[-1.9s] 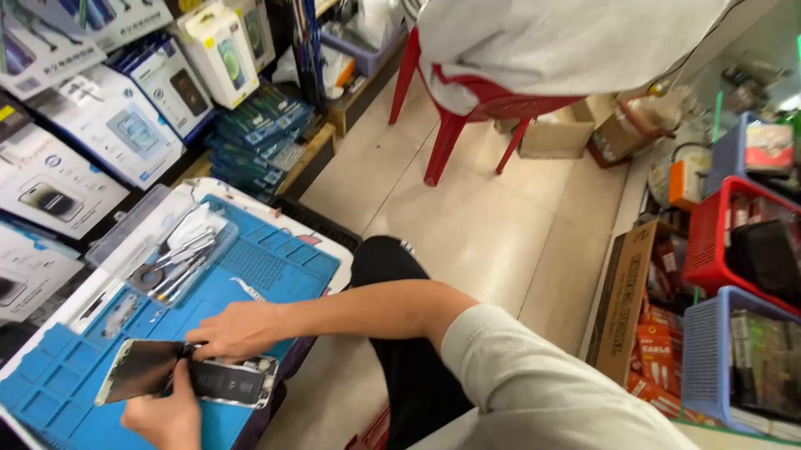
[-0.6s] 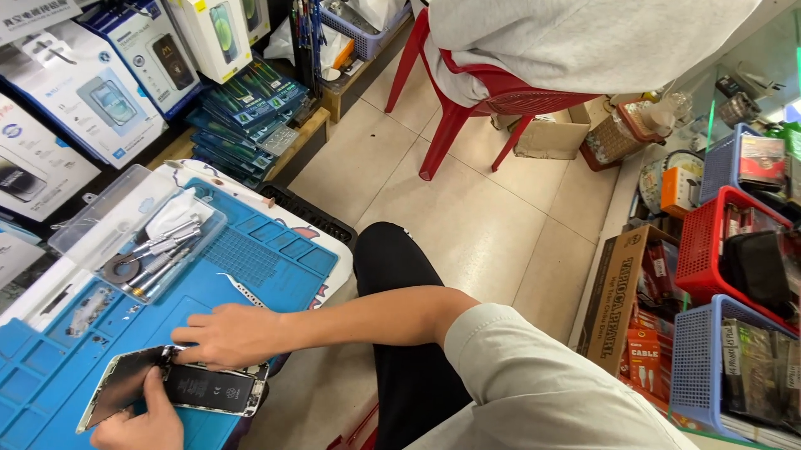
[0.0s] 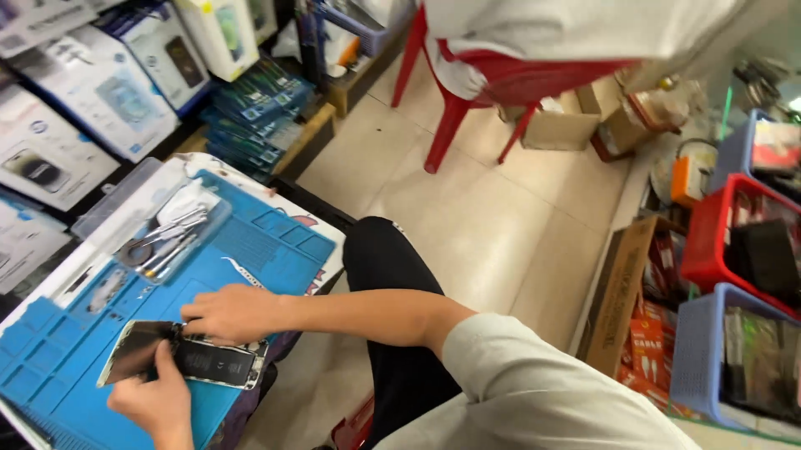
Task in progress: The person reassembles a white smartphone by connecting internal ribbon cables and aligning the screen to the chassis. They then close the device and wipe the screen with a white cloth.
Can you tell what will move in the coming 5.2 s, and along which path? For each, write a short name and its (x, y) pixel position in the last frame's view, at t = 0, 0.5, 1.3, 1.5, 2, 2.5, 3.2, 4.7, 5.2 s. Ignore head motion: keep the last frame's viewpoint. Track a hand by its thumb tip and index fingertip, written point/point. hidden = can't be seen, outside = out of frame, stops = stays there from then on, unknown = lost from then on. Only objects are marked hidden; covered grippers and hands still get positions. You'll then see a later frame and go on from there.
white smartphone screen assembly: (135, 351) (141, 346) (150, 334) (154, 328) (141, 329) (102, 326) (150, 312) (155, 305) (162, 306)
left hand: (163, 341)/(159, 355) (165, 336)/(161, 347) (178, 326)/(177, 356) (181, 321)/(181, 354) (182, 326)/(180, 328) (158, 323)/(152, 340) (166, 329)/(159, 335) (176, 329)/(142, 328) (178, 326)/(150, 325)
right hand: (209, 343)/(189, 331) (211, 339)/(194, 326) (217, 332)/(201, 323) (218, 330)/(202, 320) (201, 324)/(196, 320) (187, 316)/(181, 320) (197, 316)/(188, 323) (197, 327)/(186, 326) (196, 330)/(184, 324)

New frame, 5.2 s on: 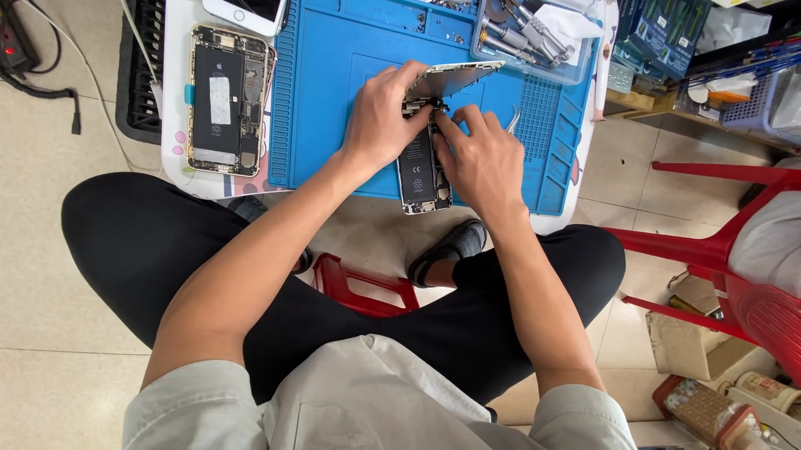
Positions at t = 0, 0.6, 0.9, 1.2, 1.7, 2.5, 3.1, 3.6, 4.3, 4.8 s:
white smartphone screen assembly: (451, 80) (449, 86) (448, 78) (450, 76) (458, 97) (451, 118) (458, 110) (465, 92) (461, 116) (459, 105)
left hand: (429, 105)/(428, 79) (428, 105)/(433, 78) (424, 105)/(429, 78) (430, 103)/(421, 92) (438, 102)/(437, 98) stops
right hand: (437, 130)/(439, 115) (434, 139)/(439, 119) (437, 137)/(438, 118) (439, 134)/(440, 119) (453, 134)/(444, 131) (441, 133)/(462, 141) (447, 127)/(452, 134) (446, 121)/(444, 113) (450, 131)/(456, 134) (447, 127)/(440, 117)

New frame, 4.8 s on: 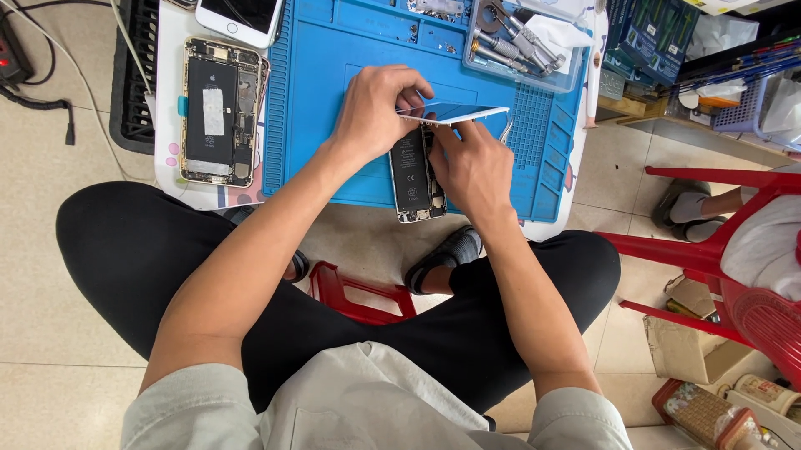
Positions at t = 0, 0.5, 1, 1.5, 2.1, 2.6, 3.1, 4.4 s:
white smartphone screen assembly: (451, 114) (450, 114) (445, 109) (447, 115) (449, 112) (450, 110) (447, 120) (439, 80)
left hand: (434, 115)/(430, 101) (426, 112)/(432, 108) (426, 116)/(428, 107) (434, 117)/(429, 107) (422, 120)/(430, 104) (432, 118)/(429, 105) (424, 123)/(428, 106) (417, 113)/(393, 113)
right hand: (440, 135)/(432, 125) (445, 140)/(433, 127) (446, 134)/(433, 125) (452, 132)/(428, 120) (435, 122)/(446, 136) (431, 119)/(442, 127) (443, 121)/(440, 116) (437, 123)/(452, 135)

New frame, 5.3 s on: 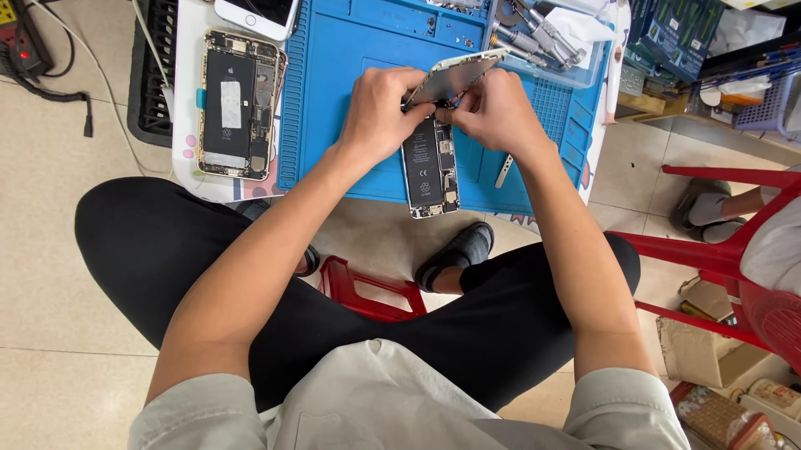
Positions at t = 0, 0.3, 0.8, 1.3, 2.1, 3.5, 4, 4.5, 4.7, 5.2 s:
white smartphone screen assembly: (451, 79) (452, 71) (449, 59) (452, 60) (451, 59) (453, 61) (454, 66) (455, 67) (454, 66) (455, 72)
left hand: (427, 104)/(404, 105) (428, 105)/(406, 105) (436, 102)/(406, 104) (434, 101)/(403, 102) (431, 100)/(409, 101) (435, 105)/(420, 97) stops
right hand: (443, 116)/(467, 123) (449, 116)/(463, 124) (458, 109)/(460, 116) (457, 100)/(458, 118) (449, 106)/(450, 116) (446, 115)/(451, 121) (447, 118)/(452, 121) (442, 119)/(462, 113) (442, 117)/(461, 116) (448, 117)/(461, 119)

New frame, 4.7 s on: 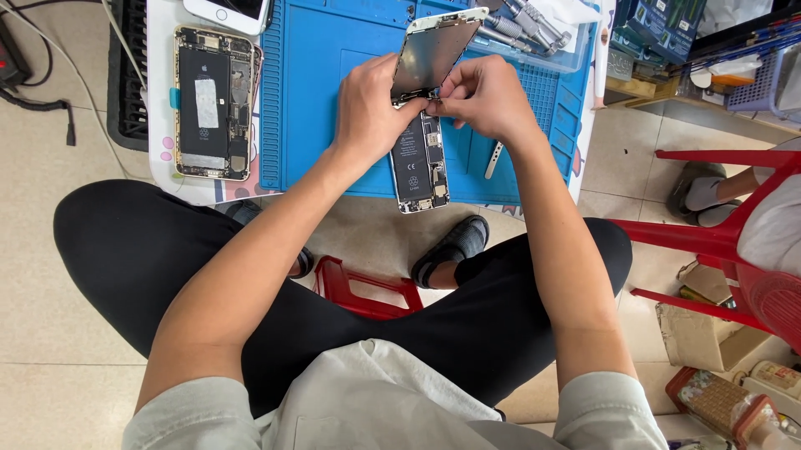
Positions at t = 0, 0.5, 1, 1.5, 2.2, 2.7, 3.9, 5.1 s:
white smartphone screen assembly: (436, 53) (437, 59) (437, 60) (435, 59) (436, 60) (441, 72) stops

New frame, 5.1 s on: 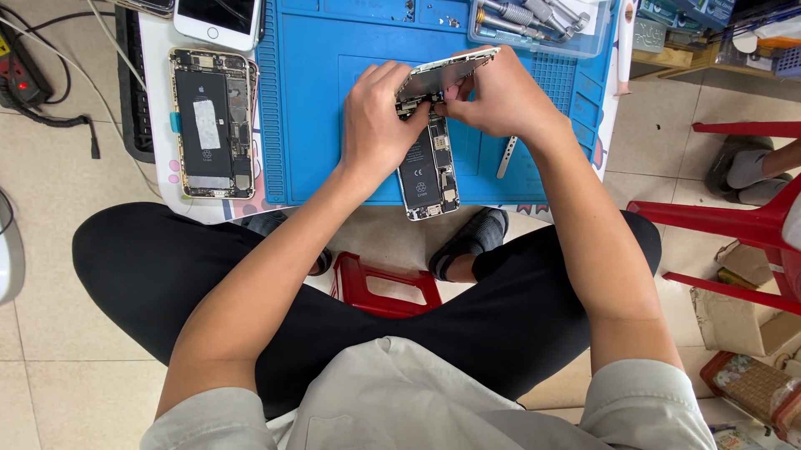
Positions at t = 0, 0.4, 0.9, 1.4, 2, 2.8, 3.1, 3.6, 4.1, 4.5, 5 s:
white smartphone screen assembly: (443, 76) (442, 72) (442, 74) (412, 72) (414, 72) (420, 78) (424, 74) (441, 77) (443, 73) (443, 91) (442, 73)
right hand: (440, 107)/(452, 102) (442, 106)/(457, 107) (440, 106)/(456, 101) (433, 104)/(448, 104) (430, 107)/(450, 103) (432, 113)/(447, 107) (431, 110)/(444, 102) (437, 112)/(455, 95) (441, 107)/(468, 97) (443, 108)/(448, 100) (440, 114)/(455, 107)

